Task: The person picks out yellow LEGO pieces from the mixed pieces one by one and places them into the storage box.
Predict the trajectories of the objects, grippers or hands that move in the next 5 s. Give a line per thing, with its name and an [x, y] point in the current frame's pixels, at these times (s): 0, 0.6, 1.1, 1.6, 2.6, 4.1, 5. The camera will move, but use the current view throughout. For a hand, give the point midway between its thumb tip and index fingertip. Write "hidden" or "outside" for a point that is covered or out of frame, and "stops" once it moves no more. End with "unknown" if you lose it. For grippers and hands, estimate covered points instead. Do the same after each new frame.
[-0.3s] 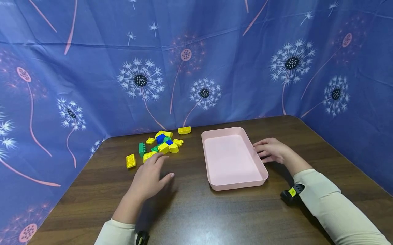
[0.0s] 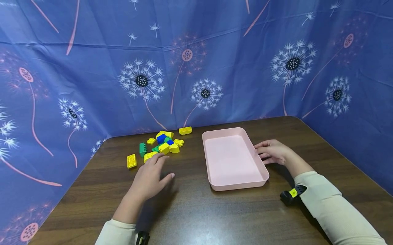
flat yellow LEGO brick: [131, 161] [131, 161] [131, 161] [132, 160] [133, 159] [153, 153] [196, 140]
left hand: [174, 167] [172, 167] [164, 163] [151, 158] [140, 162] [160, 158] [204, 146]

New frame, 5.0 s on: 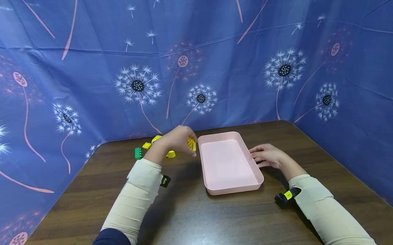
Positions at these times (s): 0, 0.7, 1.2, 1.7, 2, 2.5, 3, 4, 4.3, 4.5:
flat yellow LEGO brick: [192, 144] [221, 146] [224, 149] [219, 155] stops
left hand: [200, 150] [227, 152] [233, 150] [228, 156] [230, 154] [223, 140] [202, 144] [160, 155] [154, 158] [154, 159]

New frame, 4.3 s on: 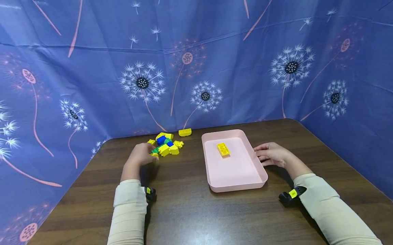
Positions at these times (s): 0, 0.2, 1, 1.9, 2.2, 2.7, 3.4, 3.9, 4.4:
wide curved yellow LEGO brick: [154, 157] [154, 157] [153, 162] [171, 154] [184, 149] [205, 142] [228, 143] [239, 153] [240, 162]
left hand: [158, 155] [158, 156] [156, 162] [176, 153] [189, 149] [210, 143] [234, 144] [246, 154] [247, 162]

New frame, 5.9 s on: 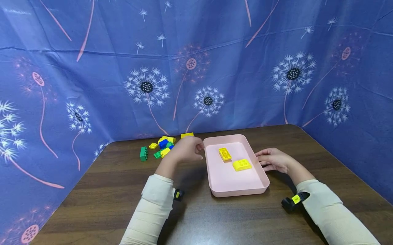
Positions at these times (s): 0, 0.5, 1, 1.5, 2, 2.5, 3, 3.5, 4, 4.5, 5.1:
tall yellow LEGO block: [165, 152] [165, 152] [165, 152] [166, 152] [167, 154] [167, 152] [167, 147] [172, 142] [181, 140] [192, 136] [216, 130]
left hand: [206, 155] [185, 152] [174, 152] [171, 151] [171, 155] [170, 153] [170, 148] [175, 144] [184, 143] [196, 137] [220, 131]

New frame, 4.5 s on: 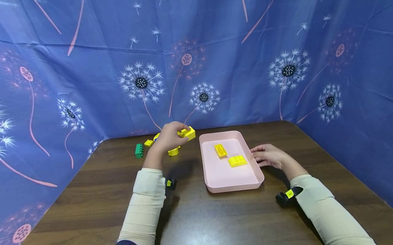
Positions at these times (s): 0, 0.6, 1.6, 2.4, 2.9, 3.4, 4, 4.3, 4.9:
tall yellow LEGO block: [188, 133] [211, 128] [231, 145] [234, 148] stops
left hand: [192, 135] [216, 128] [235, 146] [236, 146] [223, 138] [197, 142] [182, 148] stops

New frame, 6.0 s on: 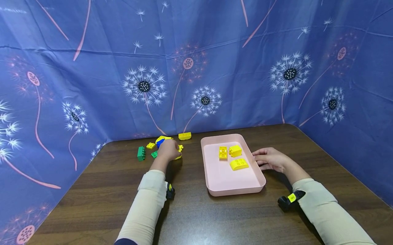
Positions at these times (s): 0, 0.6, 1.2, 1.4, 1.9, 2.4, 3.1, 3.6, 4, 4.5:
small rounded yellow LEGO block: [178, 156] [183, 145] [200, 131] [206, 129] [217, 133] [214, 145] [213, 150] stops
left hand: [182, 153] [189, 143] [206, 129] [211, 127] [222, 130] [220, 143] [216, 145] [218, 138] [202, 137] [191, 145]

